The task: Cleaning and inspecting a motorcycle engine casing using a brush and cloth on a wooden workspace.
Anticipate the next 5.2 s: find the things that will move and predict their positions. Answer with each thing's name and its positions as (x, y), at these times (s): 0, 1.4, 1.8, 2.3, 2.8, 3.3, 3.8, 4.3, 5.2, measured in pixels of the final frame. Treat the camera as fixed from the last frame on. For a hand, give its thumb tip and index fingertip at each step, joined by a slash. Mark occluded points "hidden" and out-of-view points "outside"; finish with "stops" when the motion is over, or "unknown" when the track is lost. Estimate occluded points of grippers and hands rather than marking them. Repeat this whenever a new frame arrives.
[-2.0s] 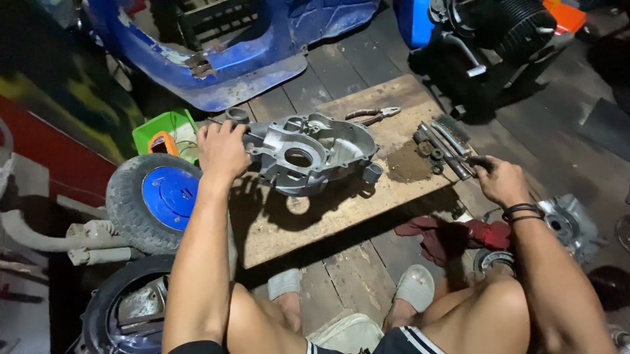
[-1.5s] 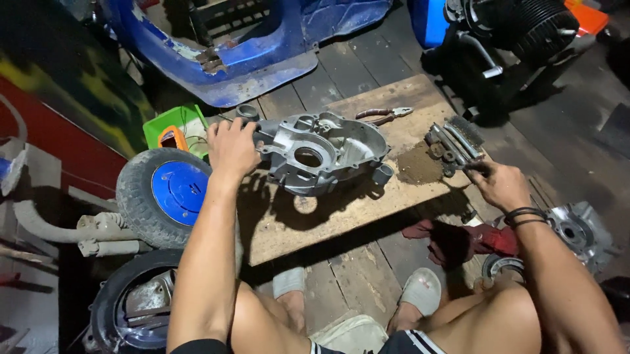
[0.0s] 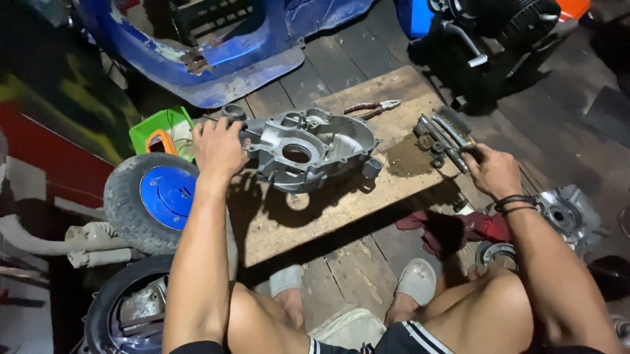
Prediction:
left hand: (247, 140)/(241, 122) (250, 137)/(242, 123) (239, 140)/(241, 122) (236, 135)/(241, 123) (245, 132)/(239, 123) (237, 130)/(239, 122) (240, 134)/(238, 123) (244, 139)/(237, 125) (244, 139)/(237, 126)
right hand: (466, 154)/(468, 150) (471, 140)/(477, 142) (488, 156)/(498, 148) (482, 152)/(489, 141) (474, 163)/(483, 162) (463, 161)/(467, 157) (384, 180)/(388, 164) (380, 176)/(382, 167) (380, 188)/(386, 180)

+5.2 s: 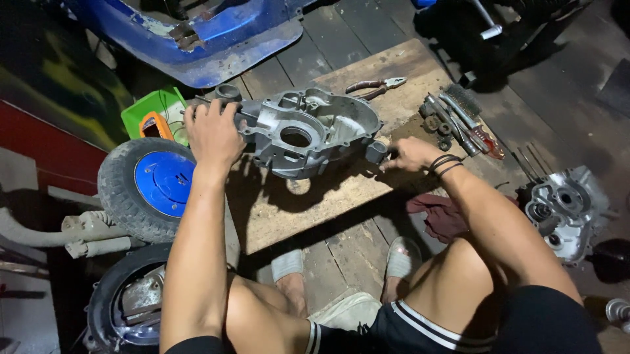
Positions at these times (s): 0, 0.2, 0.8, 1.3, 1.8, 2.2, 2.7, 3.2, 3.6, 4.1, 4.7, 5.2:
grey metal engine casing half with tubular arm: (307, 131) (307, 131) (307, 130) (307, 130) (306, 130) (307, 132) (305, 136) (302, 147) (293, 166) (290, 187) (289, 197) (287, 194)
left hand: (241, 122)/(234, 108) (241, 123)/(234, 109) (241, 119)/(234, 107) (240, 118)/(234, 108) (240, 120)/(234, 107) (241, 122)/(236, 107) (227, 137)/(229, 118) (236, 176)/(229, 146) (236, 186)/(232, 167) (233, 223)/(240, 198) (229, 216)/(237, 208) (227, 200)/(233, 196)
right hand: (385, 171)/(391, 164) (388, 177)/(391, 167) (376, 168)/(379, 153) (382, 164)/(385, 157) (380, 163)/(386, 157) (374, 167)/(383, 144) (400, 169)/(409, 164) (389, 163)/(397, 156) (401, 162)/(411, 149) (407, 162)/(413, 153) (408, 167)/(415, 158) (389, 190)/(387, 174)

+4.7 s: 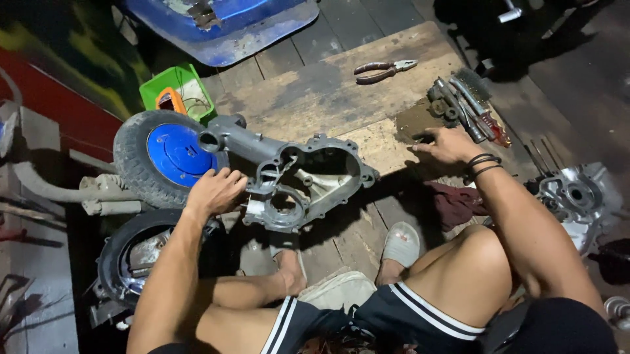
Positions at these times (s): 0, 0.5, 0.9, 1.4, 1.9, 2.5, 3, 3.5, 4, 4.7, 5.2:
left hand: (233, 190)/(240, 182) (231, 173)/(237, 170) (230, 165)/(234, 162) (233, 167)/(235, 162) (235, 169)/(235, 163) (235, 165)/(236, 165) (233, 168)/(236, 164) (234, 168)/(237, 161) (233, 160)/(238, 160) stops
right hand: (411, 150)/(420, 144) (390, 173)/(390, 158) (371, 180)/(376, 171) (359, 188)/(365, 175) (364, 159)/(367, 173) (367, 174)/(379, 178) (374, 171)/(380, 177) (375, 154)/(379, 161) (373, 151)/(377, 157) (374, 174)/(364, 145) (373, 151)/(359, 135)

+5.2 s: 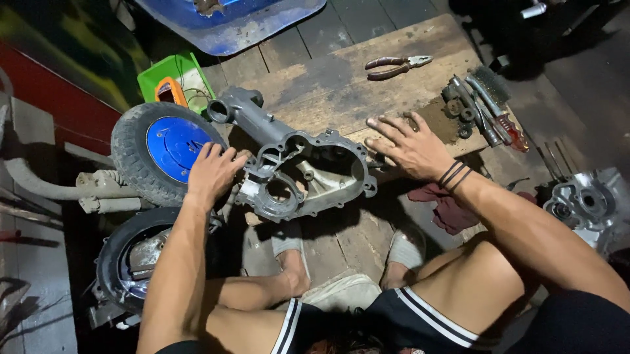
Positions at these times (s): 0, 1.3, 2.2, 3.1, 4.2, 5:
right hand: (384, 158)/(370, 140) (383, 156)/(359, 163) (386, 177)/(367, 162) (384, 136)/(391, 123) (397, 132)/(405, 128) (383, 144)/(385, 133)

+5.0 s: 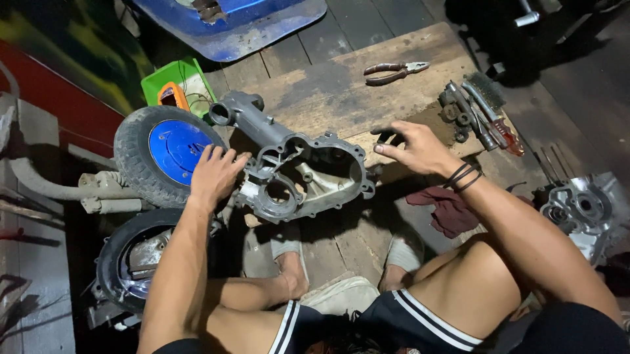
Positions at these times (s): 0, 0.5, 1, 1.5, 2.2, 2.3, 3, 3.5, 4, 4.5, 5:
left hand: (233, 167)/(242, 157) (231, 172)/(246, 153) (235, 115)/(216, 125) (424, 164)/(423, 148) (429, 159)/(426, 146) (432, 159)/(428, 147) (393, 113)/(388, 110) (295, 119)/(292, 96) (270, 134)/(259, 121) (261, 135)/(252, 123) (261, 133)/(248, 117)
right hand: (379, 148)/(381, 137) (408, 138)/(406, 131) (411, 142)/(412, 140) (413, 157)/(413, 148) (414, 160)/(423, 155) (415, 159)/(421, 155) (418, 143)/(421, 131) (358, 152)/(366, 114) (356, 154)/(363, 120) (348, 150)/(352, 125) (363, 152)/(358, 143)

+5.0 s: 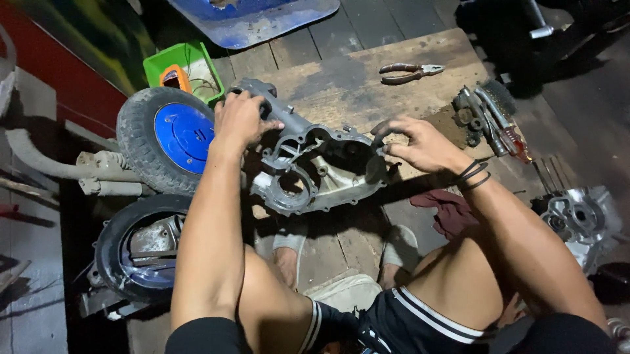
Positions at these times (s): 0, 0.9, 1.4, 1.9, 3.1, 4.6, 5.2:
left hand: (279, 124)/(265, 107) (320, 126)/(318, 121) (319, 125)/(313, 119) (291, 111)/(286, 101) (314, 136)/(292, 95) (301, 139)/(283, 102) (246, 132)/(233, 134)
right hand: (386, 150)/(381, 141) (383, 148)/(385, 137) (391, 150)/(389, 140) (395, 149)/(398, 141) (399, 149)/(405, 141) (399, 150)/(404, 142) (394, 145)/(400, 139)

